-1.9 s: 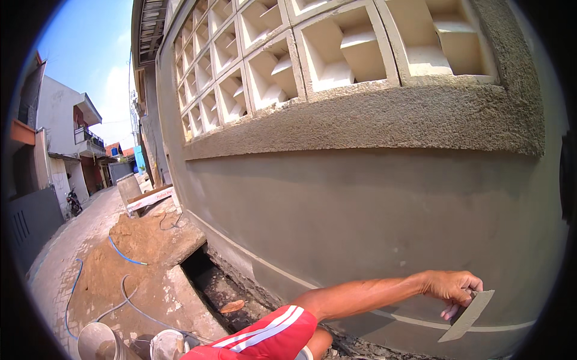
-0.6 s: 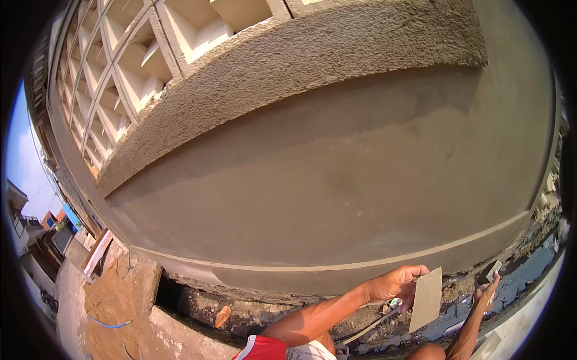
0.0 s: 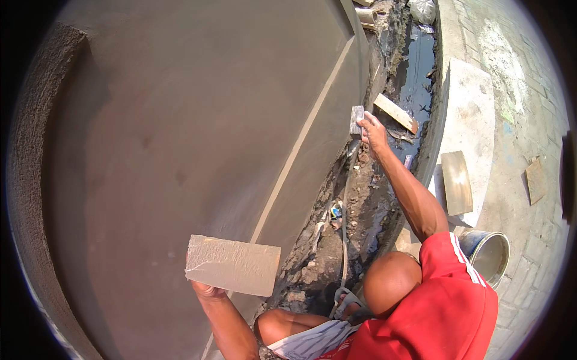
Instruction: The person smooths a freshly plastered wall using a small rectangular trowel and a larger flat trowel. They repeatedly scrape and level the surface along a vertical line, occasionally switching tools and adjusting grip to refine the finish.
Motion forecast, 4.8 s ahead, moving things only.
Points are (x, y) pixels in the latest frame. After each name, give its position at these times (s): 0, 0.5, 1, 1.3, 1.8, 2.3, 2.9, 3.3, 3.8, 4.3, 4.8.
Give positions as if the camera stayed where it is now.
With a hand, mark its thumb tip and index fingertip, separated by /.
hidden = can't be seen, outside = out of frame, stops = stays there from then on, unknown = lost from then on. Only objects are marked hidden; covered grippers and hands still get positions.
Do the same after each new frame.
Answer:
flat rectangular plaster-coated trowel: (233, 265) (171, 253) (184, 250) (185, 256) (184, 263) (188, 259) (186, 263) (185, 266) (191, 252) (187, 258) (184, 261)
small gray rectangular smoothing block: (357, 120) (321, 120) (357, 106) (352, 96) (340, 97) (359, 79) (358, 70) (356, 56) (357, 87) (351, 119) (343, 111)
left hand: (204, 266)/(201, 241) (146, 233)/(143, 235) (161, 216)/(155, 234) (165, 220)/(160, 235) (162, 226)/(157, 248) (166, 220)/(161, 245) (161, 220)/(161, 245) (162, 225)/(163, 248) (168, 221)/(164, 243) (161, 224)/(158, 248) (161, 223)/(157, 245)
right hand: (359, 121)/(363, 113) (317, 132)/(328, 109) (356, 103)/(366, 100) (350, 95)/(359, 86) (342, 96)/(353, 84) (356, 78)/(366, 71) (356, 69)/(367, 61) (352, 57)/(364, 48) (354, 87)/(364, 77) (348, 121)/(356, 107) (337, 118)/(349, 99)

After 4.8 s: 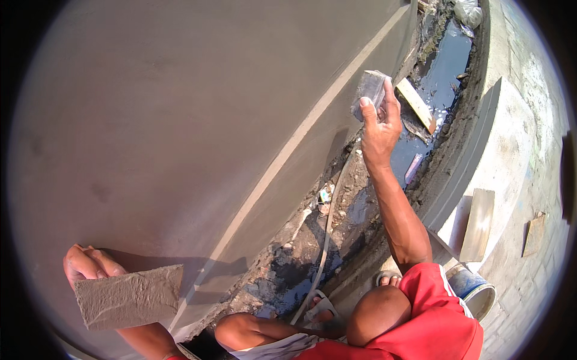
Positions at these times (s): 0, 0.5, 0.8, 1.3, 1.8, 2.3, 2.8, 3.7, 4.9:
flat rectangular plaster-coated trowel: (129, 298) (126, 301) (127, 296) (124, 300) (126, 295) (132, 292) (136, 295) (134, 285) (134, 286)
small gray rectangular smoothing block: (370, 95) (336, 100) (366, 105) (335, 109) (335, 114) (391, 48) (328, 86) (413, 50) (413, 80)
left hand: (93, 251)/(96, 273) (92, 255)/(96, 276) (93, 252)/(96, 273) (90, 255)/(93, 273) (93, 249)/(95, 267) (100, 253)/(100, 267) (109, 274)/(103, 273) (107, 256)/(102, 265) (101, 250)/(102, 267)
right hand: (361, 102)/(382, 82) (320, 128)/(343, 93) (355, 118)/(374, 95) (323, 137)/(339, 108) (323, 138)/(337, 113) (404, 43)/(400, 37) (327, 82)/(354, 78) (430, 41)/(418, 44) (432, 82)/(419, 72)

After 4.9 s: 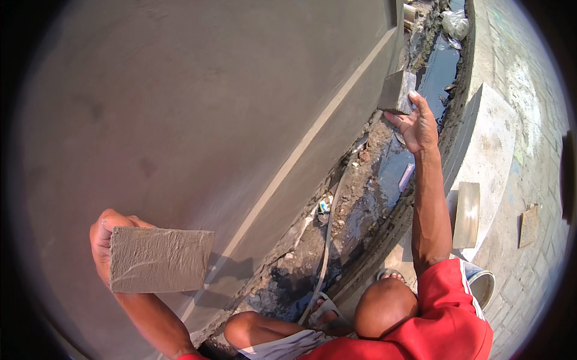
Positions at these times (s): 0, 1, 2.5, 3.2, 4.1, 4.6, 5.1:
flat rectangular plaster-coated trowel: (160, 260) (267, 267) (220, 275) (203, 283) (269, 269) (282, 267) (278, 255)
small gray rectangular smoothing block: (397, 93) (388, 149) (350, 185) (335, 209) (345, 233) (323, 245) (317, 267)
left hand: (134, 222)/(129, 242) (252, 287)/(240, 258) (207, 297)/(201, 263) (200, 303)/(205, 281) (255, 284)/(250, 250) (270, 277)/(268, 247) (266, 265)/(262, 241)
right hand: (413, 93)/(402, 86) (414, 151)/(392, 140) (372, 190)/(350, 172) (355, 210)/(337, 194) (371, 239)/(344, 215) (344, 260)/(325, 229) (341, 279)/(317, 254)

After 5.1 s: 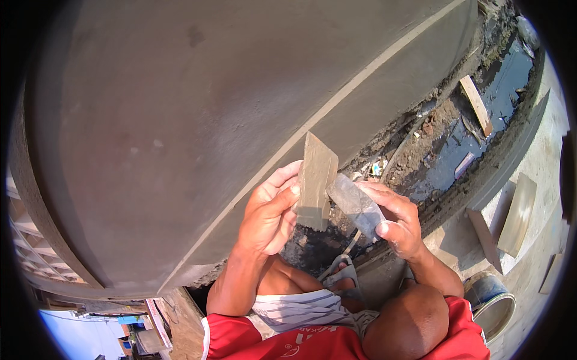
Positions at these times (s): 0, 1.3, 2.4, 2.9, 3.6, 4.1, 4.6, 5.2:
flat rectangular plaster-coated trowel: (316, 182) hidden (284, 203) (287, 200) (290, 200) (291, 205) (284, 202) (282, 198)
small gray rectangular smoothing block: (357, 206) (461, 37) (466, 21) (448, 16) (456, 13) (465, 8) (444, 17) (466, 27)
right hand: (380, 228)/(360, 193) (465, 51)/(467, 27) (467, 30)/(470, 14) (453, 25)/(450, 12) (455, 16)/(453, 6) (463, 9)/outside (447, 24)/(443, 12) (469, 26)/(470, 21)

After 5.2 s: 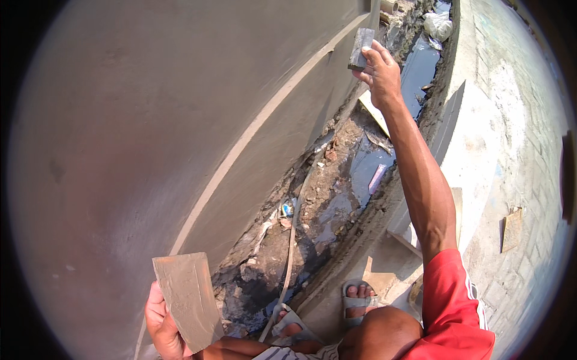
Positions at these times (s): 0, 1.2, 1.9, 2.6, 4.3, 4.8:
flat rectangular plaster-coated trowel: (188, 300) (184, 306) (183, 315) (179, 318) hidden hidden
small gray rectangular smoothing block: (362, 49) (343, 50) (340, 46) (343, 39) (357, 53) (362, 68)
left hand: (170, 311)/(171, 277) (171, 312)/(168, 280) (169, 323)/(167, 288) (166, 326)/(163, 290) unknown
right hand: (364, 48)/(367, 40) (342, 65)/(353, 39) (346, 57)/(342, 37) (347, 48)/(343, 32) (359, 62)/(364, 37) (363, 76)/(369, 55)

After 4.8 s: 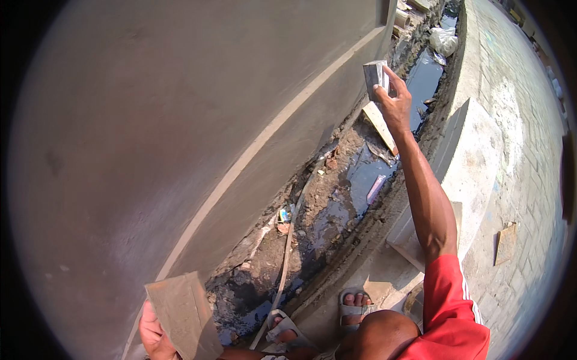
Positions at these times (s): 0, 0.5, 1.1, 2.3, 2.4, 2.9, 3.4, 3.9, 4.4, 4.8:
flat rectangular plaster-coated trowel: hidden (187, 321) (184, 325) (197, 317) (194, 318) (192, 314) (181, 307) (180, 318) (184, 320) (182, 323)
small gray rectangular smoothing block: (376, 80) (358, 60) (365, 49) (383, 38) (383, 38) (351, 60) (378, 59) (356, 91) (352, 98) (337, 105)
right hand: (377, 88)/(384, 68) (363, 71)/(357, 52) (370, 56)/(364, 40) (388, 39)/(382, 26) (386, 39)/(381, 25) (361, 69)/(351, 50) (379, 61)/(387, 49) (355, 91)/(361, 80) (351, 101)/(361, 88) (335, 105)/(350, 88)

